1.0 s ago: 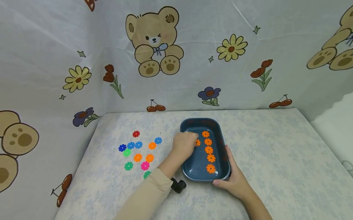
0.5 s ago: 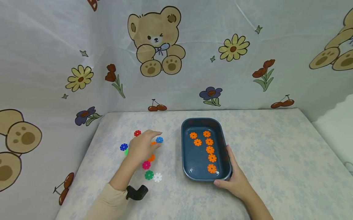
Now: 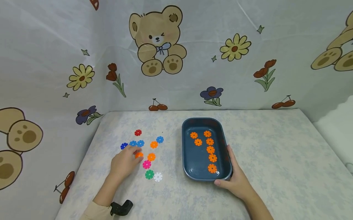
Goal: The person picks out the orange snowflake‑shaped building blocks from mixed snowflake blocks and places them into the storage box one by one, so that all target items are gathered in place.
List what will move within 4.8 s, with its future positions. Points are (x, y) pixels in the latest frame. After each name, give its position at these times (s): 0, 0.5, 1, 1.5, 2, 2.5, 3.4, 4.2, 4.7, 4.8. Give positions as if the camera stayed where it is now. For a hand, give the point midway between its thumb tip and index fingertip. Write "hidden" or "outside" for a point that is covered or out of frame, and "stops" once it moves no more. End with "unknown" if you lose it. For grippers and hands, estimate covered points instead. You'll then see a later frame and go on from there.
orange snowflake block: (139, 156) (140, 157) (144, 156) (181, 153) (198, 152) (199, 154) (198, 151) stops
left hand: (143, 156) (142, 159) (148, 158) (185, 154) (203, 154) (204, 156) (172, 139) (157, 148) (160, 147) (163, 146)

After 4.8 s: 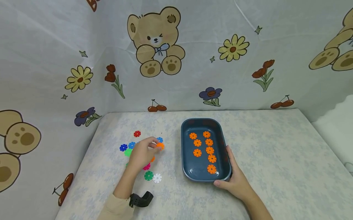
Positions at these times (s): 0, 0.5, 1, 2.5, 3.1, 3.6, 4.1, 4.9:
orange snowflake block: (160, 146) (188, 155) (201, 165) (199, 158) stops
orange snowflake block: (152, 159) (152, 159) (152, 159) (152, 159) (151, 159) (151, 158) (153, 157) (186, 161)
left hand: (163, 147) (191, 155) (207, 167) (199, 161) (169, 153) (152, 162) (154, 159) (188, 160)

